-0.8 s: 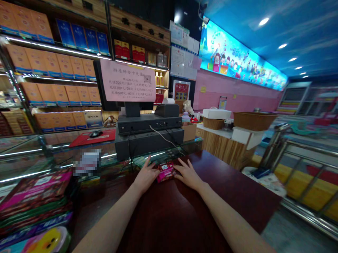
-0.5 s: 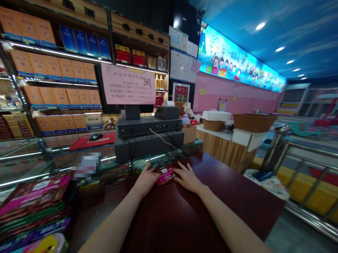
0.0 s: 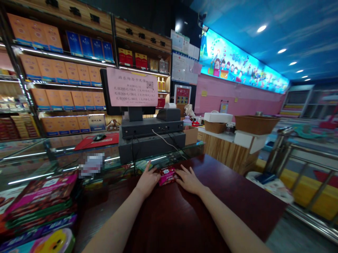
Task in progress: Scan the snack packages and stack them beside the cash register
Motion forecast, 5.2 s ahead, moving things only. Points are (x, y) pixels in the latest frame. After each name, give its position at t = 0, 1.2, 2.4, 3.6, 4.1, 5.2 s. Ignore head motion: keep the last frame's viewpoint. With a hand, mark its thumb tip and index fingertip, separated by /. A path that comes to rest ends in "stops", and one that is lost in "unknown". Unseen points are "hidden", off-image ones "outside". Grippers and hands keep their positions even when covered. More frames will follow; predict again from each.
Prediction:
pink and maroon snack packet: (45, 190) (45, 190) (45, 190) (46, 192) (45, 196) (72, 198)
left hand: (157, 178)/(158, 181) (89, 194)/(95, 196) (6, 206)/(17, 199) (10, 202)/(29, 190) (8, 211)/(16, 207) (39, 212)/(44, 206)
right hand: (176, 179)/(174, 171) (130, 198)/(120, 187) (67, 200)/(66, 185) (57, 198)/(59, 188) (56, 208)/(57, 196) (94, 205)/(92, 193)

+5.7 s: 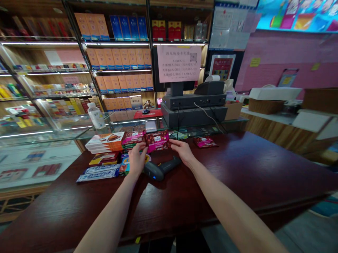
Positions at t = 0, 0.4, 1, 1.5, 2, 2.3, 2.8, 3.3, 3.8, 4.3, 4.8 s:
pink and maroon snack packet: (157, 141) (157, 141) (157, 149) (157, 146) (157, 145) (154, 146) (151, 146) (142, 143) (138, 143) stops
black handheld barcode scanner: (159, 170) (159, 170) (159, 170) (159, 170) (159, 170) (159, 170) (159, 170) (159, 170) (158, 170) (164, 153) (161, 153)
left hand: (147, 148)/(146, 145) (145, 148)/(144, 146) (142, 149)/(144, 148) (142, 147)/(145, 142) (154, 157)/(145, 134) (148, 154)/(143, 134) (146, 154)/(144, 135) (137, 152)/(132, 134) (134, 152)/(128, 134) stops
right hand: (171, 146)/(168, 140) (170, 145)/(169, 141) (171, 145)/(168, 146) (172, 142)/(168, 142) (172, 141)/(167, 142) (167, 145)/(160, 146) (167, 145)/(160, 145) (173, 155)/(159, 148) (166, 176)/(157, 160) (169, 160)/(165, 141) (168, 161)/(162, 142)

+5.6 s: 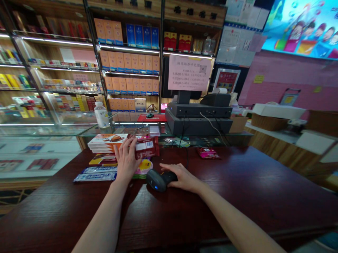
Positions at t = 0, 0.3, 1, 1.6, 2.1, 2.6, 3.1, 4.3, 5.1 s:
pink and maroon snack packet: (145, 148) (145, 148) (152, 151) (154, 145) (154, 147) (159, 146) (167, 147) (212, 145) (210, 149)
left hand: (138, 157)/(136, 139) (140, 157)/(137, 139) (145, 159)/(144, 141) (147, 153)/(140, 144) (138, 150)/(139, 146) (143, 148)/(141, 147) (151, 145)/(151, 142) (195, 147)/(199, 139) (203, 150)/(200, 147)
right hand: (167, 187)/(160, 165) (169, 190)/(160, 167) (164, 151)/(163, 145) (166, 147)/(165, 145) (166, 150)/(165, 144) (172, 145)/(171, 145) (180, 144)/(176, 138) (222, 147)/(216, 142) (219, 150)/(213, 147)

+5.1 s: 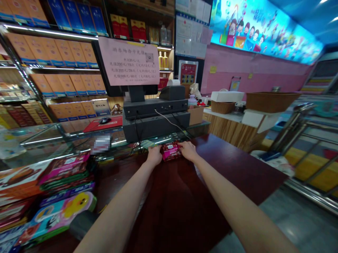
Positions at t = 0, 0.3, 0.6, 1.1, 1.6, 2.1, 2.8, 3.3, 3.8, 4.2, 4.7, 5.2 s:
pink and maroon snack packet: (67, 166) (67, 166) (67, 166) (67, 166) (67, 166) (67, 166) (67, 166) (67, 166) (67, 168) (70, 173) (70, 174) (81, 171)
left hand: (165, 153)/(163, 149) (160, 155)/(163, 150) (158, 156)/(163, 150) (153, 159)/(157, 150) (137, 163)/(144, 152) (110, 169)/(121, 159) (57, 183)/(72, 169) (39, 190)/(48, 169) (39, 195)/(48, 176) (45, 197)/(54, 173) (49, 195)/(53, 176) (63, 192)/(62, 172)
right hand: (181, 147)/(177, 145) (181, 148)/(177, 145) (182, 149)/(177, 145) (181, 151)/(175, 145) (170, 155)/(161, 149) (151, 160)/(141, 154) (115, 167)/(105, 161) (92, 169)/(83, 162) (87, 172)/(80, 168) (91, 177)/(83, 172) (88, 180)/(78, 171) (98, 181)/(96, 167)

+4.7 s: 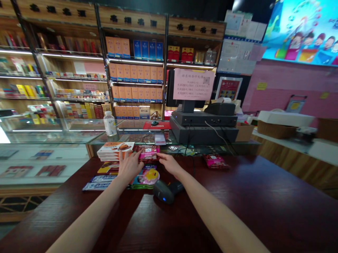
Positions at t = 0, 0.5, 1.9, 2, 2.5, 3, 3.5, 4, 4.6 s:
pink and maroon snack packet: (149, 153) (156, 153) (162, 159) (162, 159) (163, 158) (160, 160) (155, 160) (148, 158) (145, 158)
left hand: (141, 161)/(141, 151) (149, 162)/(148, 150) (151, 160)/(150, 158) (151, 160)/(150, 158) (158, 166)/(152, 146) (155, 167)/(154, 148) (151, 168)/(149, 150) (143, 166)/(142, 149) (141, 166)/(139, 149)
right hand: (160, 160)/(154, 153) (167, 163)/(164, 153) (175, 161)/(174, 160) (175, 160)/(174, 159) (174, 156)/(176, 157) (171, 157)/(173, 158) (171, 161)/(170, 152) (176, 176)/(170, 167) (180, 194)/(169, 176)

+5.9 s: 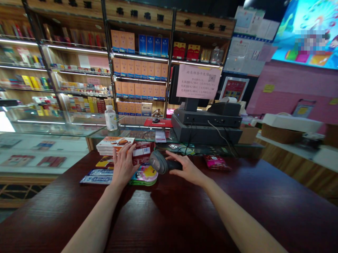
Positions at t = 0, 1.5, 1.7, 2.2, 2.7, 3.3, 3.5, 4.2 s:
pink and maroon snack packet: (141, 153) (152, 155) (154, 154) (162, 154) (177, 152) (198, 155) (204, 155) (218, 156)
black handheld barcode scanner: (163, 163) (175, 174) stops
left hand: (137, 161)/(135, 145) (146, 161)/(147, 145) (149, 161)/(149, 144) (157, 161)/(156, 143) (168, 155)/(165, 138) (185, 150)/(184, 149) (191, 150)/(191, 149) (204, 156)/(208, 157)
right hand: (170, 173)/(166, 152) (173, 159)/(171, 150) (166, 157)/(166, 148) (172, 155)/(172, 154) (187, 154)/(188, 154) (210, 153)/(210, 155) (218, 153)/(215, 154) (230, 159)/(226, 158)

